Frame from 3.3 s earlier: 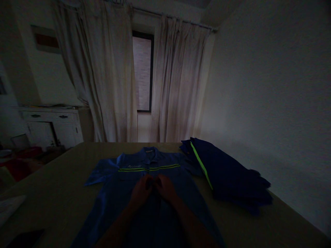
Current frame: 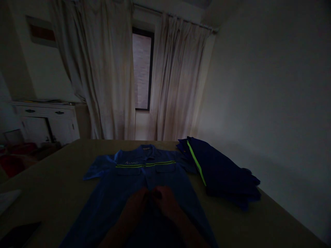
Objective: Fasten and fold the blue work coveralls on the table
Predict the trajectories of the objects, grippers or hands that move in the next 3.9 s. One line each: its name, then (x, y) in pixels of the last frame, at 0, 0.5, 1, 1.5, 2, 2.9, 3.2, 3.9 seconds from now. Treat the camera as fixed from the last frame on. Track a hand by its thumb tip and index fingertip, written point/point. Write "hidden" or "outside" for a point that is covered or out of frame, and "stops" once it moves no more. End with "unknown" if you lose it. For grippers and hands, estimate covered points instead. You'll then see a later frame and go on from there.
left hand: (146, 195)/(149, 200) (147, 193)/(149, 193) (145, 198)/(148, 198) (148, 194)/(148, 190) (146, 196)/(148, 190) (146, 196)/(150, 188) (145, 195)/(147, 196) (144, 199)/(144, 203)

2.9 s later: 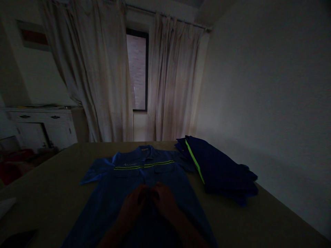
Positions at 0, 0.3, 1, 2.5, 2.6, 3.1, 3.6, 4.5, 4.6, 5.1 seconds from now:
left hand: (144, 197)/(149, 189) (144, 196)/(146, 197) (143, 200)/(144, 204) (142, 198)/(143, 200) (142, 198)/(142, 199) (143, 198)/(143, 201) (143, 198)/(143, 201) (145, 200)/(146, 202) (145, 199)/(147, 202) (148, 195)/(148, 182)
right hand: (152, 194)/(148, 195) (151, 192)/(149, 194) (151, 200)/(149, 201) (149, 200)/(148, 199) (149, 200)/(148, 199) (149, 201)/(148, 200) (150, 196)/(148, 195) (149, 196)/(148, 198) (150, 196)/(149, 197) (153, 191)/(149, 183)

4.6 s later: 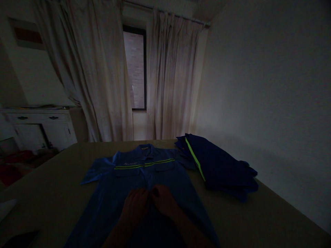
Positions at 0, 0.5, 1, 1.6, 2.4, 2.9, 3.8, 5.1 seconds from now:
blue short-sleeved work shirt with neon stripes: (146, 187) (146, 186) (146, 181) stops
left hand: (147, 198)/(148, 200) (149, 193)/(149, 181) (140, 180)/(144, 174) (153, 208)/(155, 206) (150, 199)/(152, 201) (149, 199)/(151, 201) (149, 199)/(151, 204) (148, 194)/(151, 198)
right hand: (151, 194)/(150, 196) (154, 189)/(150, 181) (149, 194)/(151, 188) (160, 192)/(158, 194) (158, 197)/(158, 196) (158, 190)/(156, 188) (156, 201)/(155, 200) (157, 194)/(156, 189)

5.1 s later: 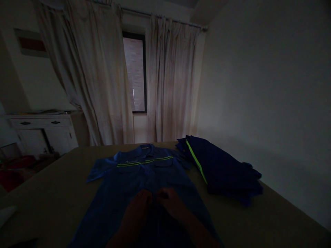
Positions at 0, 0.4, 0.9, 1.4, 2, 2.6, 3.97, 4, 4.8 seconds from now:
left hand: (148, 199)/(151, 203) (149, 196)/(150, 199) (149, 199)/(150, 201) (149, 199)/(151, 199) (149, 199)/(151, 201) (150, 205)/(154, 205) (150, 203)/(151, 204) (150, 203)/(150, 204) (148, 213)/(148, 213)
right hand: (157, 199)/(156, 194) (158, 197)/(155, 192) (157, 195)/(157, 193) (160, 194)/(158, 195) (158, 195)/(159, 193) (156, 202)/(156, 200) (158, 203)/(155, 200) (160, 202)/(156, 199) (155, 216)/(150, 205)

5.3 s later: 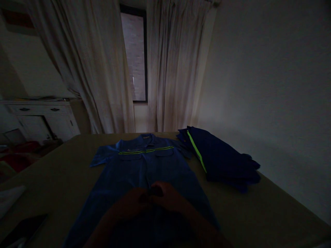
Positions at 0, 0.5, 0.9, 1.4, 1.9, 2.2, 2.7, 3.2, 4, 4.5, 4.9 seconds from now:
left hand: (148, 206)/(146, 205) (149, 200)/(152, 200) (149, 198)/(151, 198) (147, 199)/(150, 200) (147, 202)/(150, 201) (148, 202)/(151, 202) (148, 197)/(149, 198) (149, 192)/(151, 193) (152, 188)/(150, 186) (148, 190)/(151, 193) (148, 192)/(151, 193)
right hand: (151, 201)/(150, 189) (159, 191)/(154, 185) (158, 189)/(158, 194) (158, 197)/(156, 192) (158, 195)/(157, 191) (156, 198)/(156, 194) (156, 198)/(155, 195) (158, 191)/(154, 190) stops

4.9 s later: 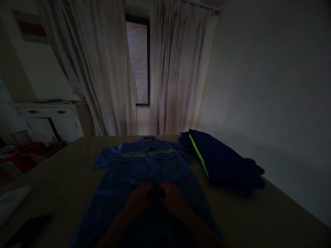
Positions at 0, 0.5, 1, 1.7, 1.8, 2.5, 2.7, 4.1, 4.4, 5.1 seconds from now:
blue short-sleeved work shirt with neon stripes: (149, 176) (149, 176) (149, 176) (149, 175) (149, 175) (149, 175) (149, 174) (148, 188) stops
left hand: (150, 195)/(153, 196) (152, 196)/(155, 197) (155, 192)/(155, 193) (153, 197)/(154, 189) (152, 199)/(154, 190) (152, 202)/(154, 198) (156, 196)/(156, 197) unknown
right hand: (159, 196)/(157, 194) (161, 197)/(158, 195) (158, 195)/(157, 195) (156, 195)/(155, 195) (156, 195)/(155, 195) (157, 202)/(158, 198) (157, 194)/(157, 193) outside outside/(151, 231) (153, 233)/(147, 213)

